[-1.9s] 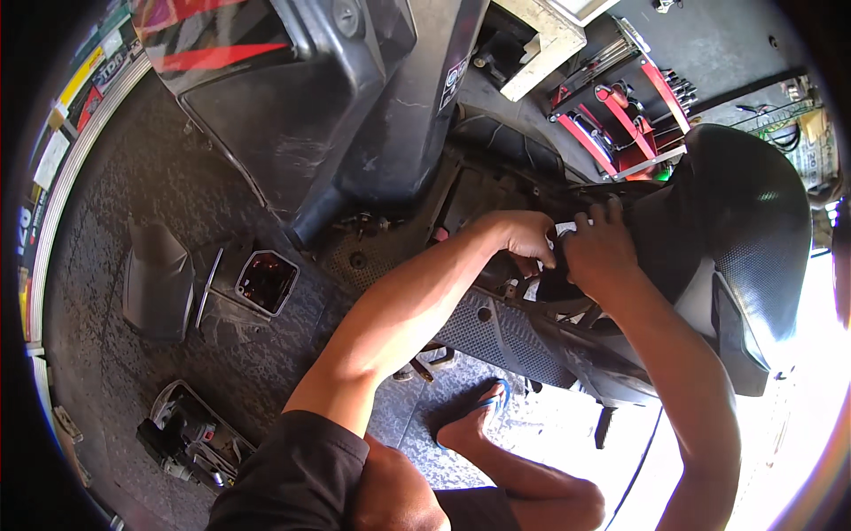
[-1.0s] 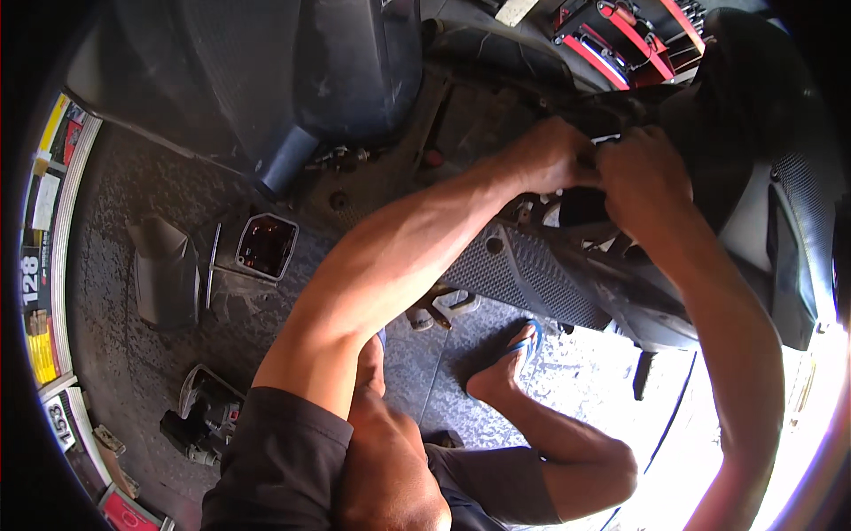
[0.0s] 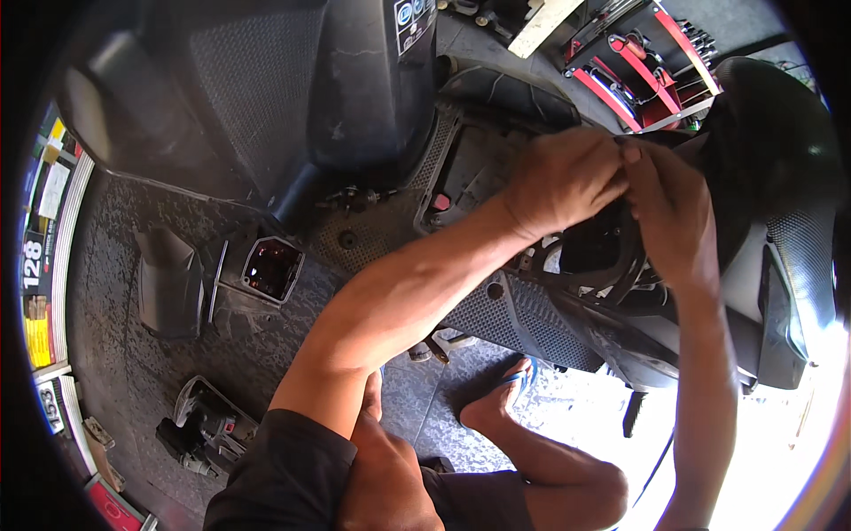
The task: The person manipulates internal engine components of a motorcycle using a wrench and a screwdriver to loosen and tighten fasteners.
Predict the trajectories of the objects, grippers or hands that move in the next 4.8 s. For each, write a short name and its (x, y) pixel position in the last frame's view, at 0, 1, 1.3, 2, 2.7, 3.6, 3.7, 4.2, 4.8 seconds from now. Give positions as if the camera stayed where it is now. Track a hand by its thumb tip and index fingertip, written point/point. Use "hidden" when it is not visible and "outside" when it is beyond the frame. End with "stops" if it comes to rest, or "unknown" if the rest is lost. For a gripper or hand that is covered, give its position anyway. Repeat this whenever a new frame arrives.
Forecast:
metal ring wrench: (620, 253) (650, 451) (651, 462) (649, 468) hidden hidden hidden hidden (613, 472)
left hand: (621, 172)/(613, 153) (550, 212)/(547, 210) (548, 213)/(546, 211) (547, 216)/(542, 212) (542, 216)/(546, 199) (525, 199)/(531, 192) (524, 198)/(533, 191) (542, 204)/(552, 190) (552, 217)/(559, 193)
right hand: (631, 154)/(624, 158) (702, 455)/(666, 447) (707, 461)/(669, 458) (707, 466)/(662, 463) (646, 470)/(641, 455) (644, 487)/(637, 475) (647, 482)/(637, 473) (639, 487)/(634, 471) (612, 492)/(615, 471)

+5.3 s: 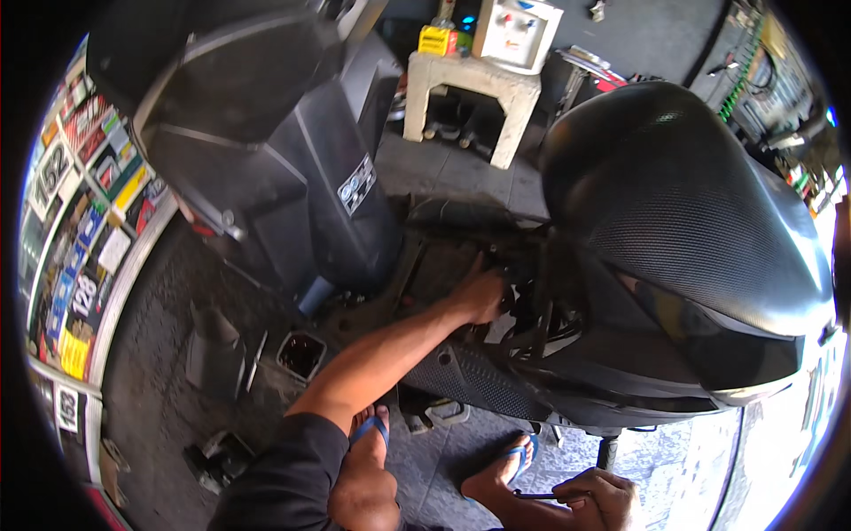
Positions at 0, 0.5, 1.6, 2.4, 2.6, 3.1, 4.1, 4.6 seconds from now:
metal ring wrench: (552, 496) (553, 494) (554, 438) (516, 242) (503, 256) (530, 277) hidden hidden
left hand: (506, 305)/(518, 283) (507, 305)/(512, 300) (516, 302)/(515, 301) (505, 243)/(514, 250) (490, 235)/(500, 239) (474, 217)/(505, 237) (496, 236)/(525, 244) (497, 236)/(528, 242)
right hand: (576, 495)/(563, 490) (573, 498)/(566, 490) (588, 424)/(579, 431) (528, 229)/(532, 234) (514, 248)/(516, 248) (542, 280)/(539, 280) (541, 276)/(543, 276) (527, 294)/(534, 296)

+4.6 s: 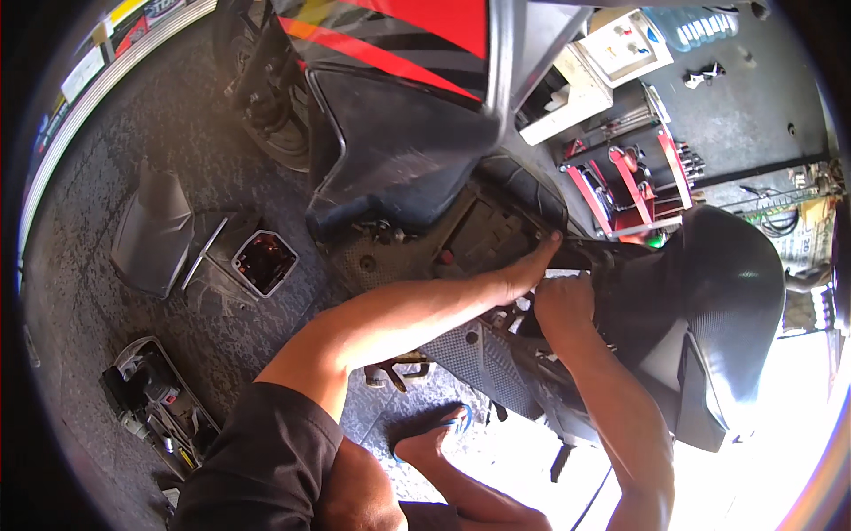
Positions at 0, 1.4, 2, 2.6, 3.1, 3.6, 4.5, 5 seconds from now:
metal ring wrench: hidden hidden hidden hidden hidden hidden (516, 446) (538, 475)
left hand: (556, 230)/(559, 240) (552, 223)/(563, 244) (558, 224)/(570, 245) (559, 226)/(571, 248) (562, 227)/(573, 250) (561, 233)/(567, 254) (523, 280)/(526, 274) (513, 294)/(520, 288)
right hand: (546, 291)/(548, 295) (531, 285)/(556, 268) (537, 285)/(558, 269) (536, 284)/(558, 267) (532, 284)/(560, 266) (538, 288)/(553, 278) (523, 448)/(519, 441) (549, 479)/(545, 474)

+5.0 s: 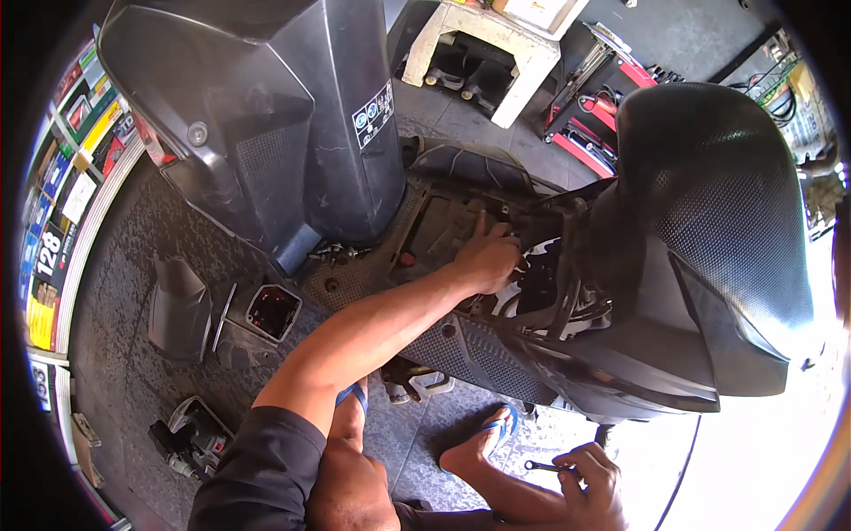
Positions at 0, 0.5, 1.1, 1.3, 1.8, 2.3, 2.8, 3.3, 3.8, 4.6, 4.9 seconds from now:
metal ring wrench: (557, 467) (567, 466) (567, 464) (568, 465) (572, 465) (575, 463) (581, 469) stops
left hand: (511, 278)/(518, 270) (511, 274)/(516, 271) (513, 276)/(519, 271) (513, 275)/(519, 271) (511, 273)/(517, 272) (521, 253)/(523, 242) (519, 275)/(520, 273) (509, 276)/(509, 273) (510, 274)/(510, 274) (518, 278)/(518, 279) (509, 274)/(508, 273)
right hand: (570, 471)/(566, 465) (576, 469)/(574, 463) (575, 465)/(574, 458) (576, 467)/(574, 458) (580, 467)/(576, 456) (581, 469)/(580, 454) (586, 474)/(586, 460) stops

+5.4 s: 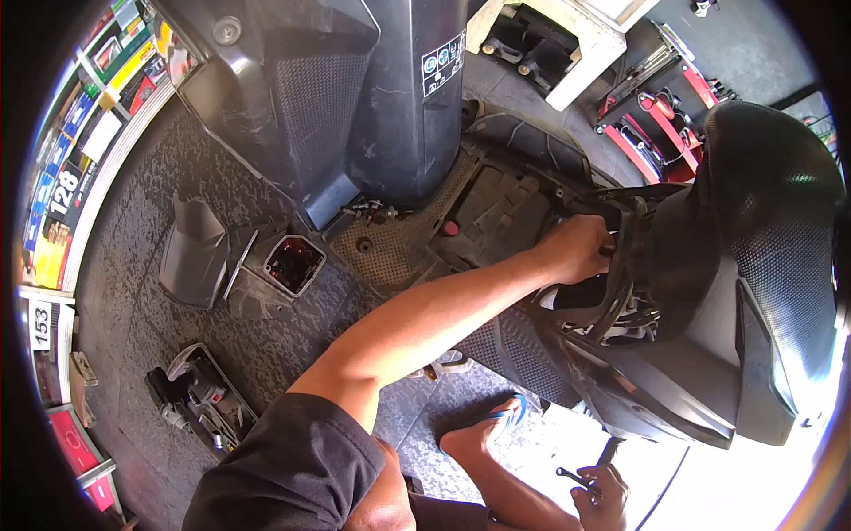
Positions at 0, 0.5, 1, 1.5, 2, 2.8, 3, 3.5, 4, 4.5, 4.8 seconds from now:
left hand: (608, 264)/(610, 246) (606, 265)/(616, 247) (608, 263)/(615, 248) (586, 246)/(589, 232) (557, 259)/(562, 258) (557, 253)/(578, 236) (556, 252)/(576, 239) (557, 250)/(581, 235) (559, 259)/(558, 265) (554, 254)/(568, 252) (559, 253)/(562, 253)

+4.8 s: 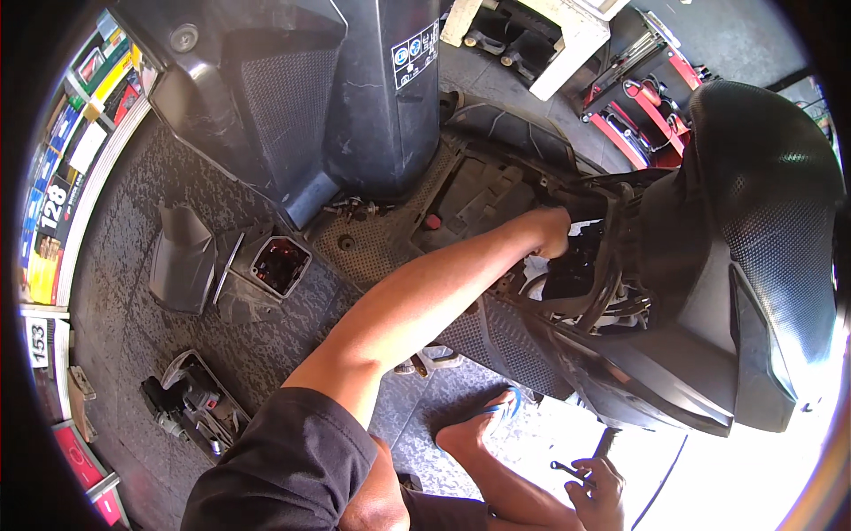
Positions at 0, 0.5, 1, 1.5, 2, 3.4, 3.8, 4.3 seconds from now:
metal ring wrench: (576, 473) (576, 474) (578, 472) (577, 472) (576, 474) (581, 473) (580, 474) (571, 442)
left hand: (549, 244)/(552, 243) (547, 241)/(555, 239) (547, 244)/(561, 240) (595, 254)/(598, 238) (595, 251)/(601, 242) (599, 251)/(605, 240) (596, 250)/(604, 237) (543, 229)/(528, 208)
right hand: (575, 483)/(580, 462) (575, 484)/(580, 464) (575, 483)/(581, 462) (576, 483)/(581, 461) (576, 484)/(581, 463) (579, 481)/(581, 461) (578, 480)/(581, 461) (567, 448)/(573, 439)

